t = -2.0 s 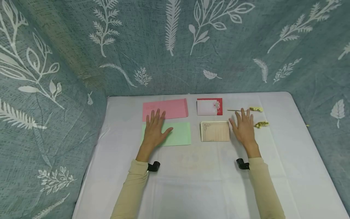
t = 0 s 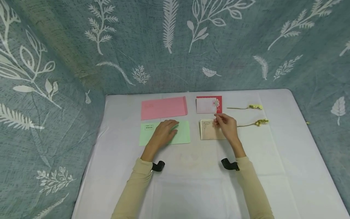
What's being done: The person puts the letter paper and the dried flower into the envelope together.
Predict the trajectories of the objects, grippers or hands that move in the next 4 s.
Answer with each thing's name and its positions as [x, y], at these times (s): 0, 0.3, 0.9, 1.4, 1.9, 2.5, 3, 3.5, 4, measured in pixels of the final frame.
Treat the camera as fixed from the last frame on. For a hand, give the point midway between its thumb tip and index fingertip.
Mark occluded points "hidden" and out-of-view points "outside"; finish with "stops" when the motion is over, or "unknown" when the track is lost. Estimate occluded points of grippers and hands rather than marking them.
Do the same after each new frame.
left hand: [171, 126] [173, 127] [175, 127] [177, 132] [179, 133] stops
right hand: [208, 116] [203, 117] [193, 121] [185, 125] [184, 128] [182, 129] [181, 130] stops

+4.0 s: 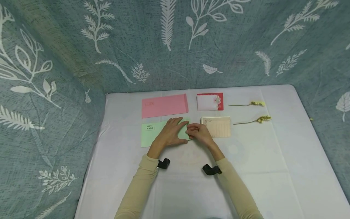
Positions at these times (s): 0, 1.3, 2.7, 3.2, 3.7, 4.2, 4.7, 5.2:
right hand: [180, 129] [184, 128] [216, 121] [222, 122] [221, 126] [220, 125] [221, 123] [221, 122]

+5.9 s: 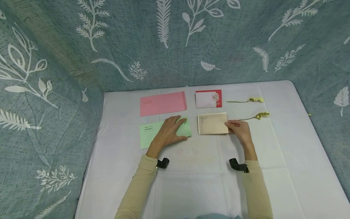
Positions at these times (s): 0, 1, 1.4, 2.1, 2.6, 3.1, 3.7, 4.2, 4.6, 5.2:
beige letter paper: [213, 123] [207, 125] [205, 125] [201, 127] [200, 127] [198, 128] [195, 128] stops
right hand: [218, 122] [212, 124] [209, 124] [207, 124] [206, 125] [203, 125] [200, 126] [197, 126] [193, 127] [191, 127]

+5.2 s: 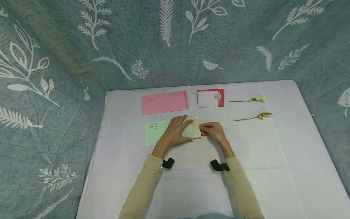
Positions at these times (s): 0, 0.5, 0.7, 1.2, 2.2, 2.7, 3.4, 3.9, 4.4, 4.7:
right hand: [193, 126] [190, 127] [188, 127] [186, 128] [189, 128] [216, 119] [250, 109] [259, 110] [259, 112] [256, 113]

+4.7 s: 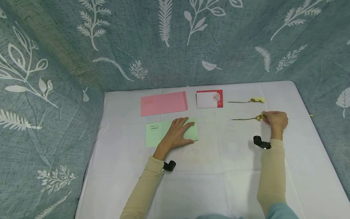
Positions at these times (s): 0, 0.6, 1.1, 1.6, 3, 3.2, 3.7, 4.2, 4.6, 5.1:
yellow dried flower sprig: [255, 118] [252, 120] [243, 119] [240, 117] [216, 125] [213, 126] [206, 125] [202, 127] [200, 129] [198, 129]
right hand: [255, 113] [254, 114] [247, 116] [240, 116] [218, 120] [215, 120] [207, 119] [201, 120] [197, 121] [193, 123]

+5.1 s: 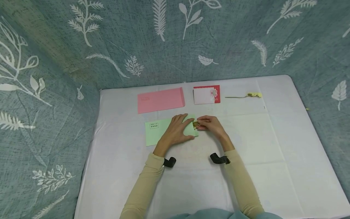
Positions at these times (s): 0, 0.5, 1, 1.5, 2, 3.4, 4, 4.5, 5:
left hand: [187, 128] [188, 127] [188, 127] [188, 127] [188, 127] [189, 128] [187, 126] [178, 107] [174, 100]
right hand: [191, 120] [188, 119] [190, 118] [190, 122] [188, 122] [192, 121] [193, 115] [187, 104] [178, 97]

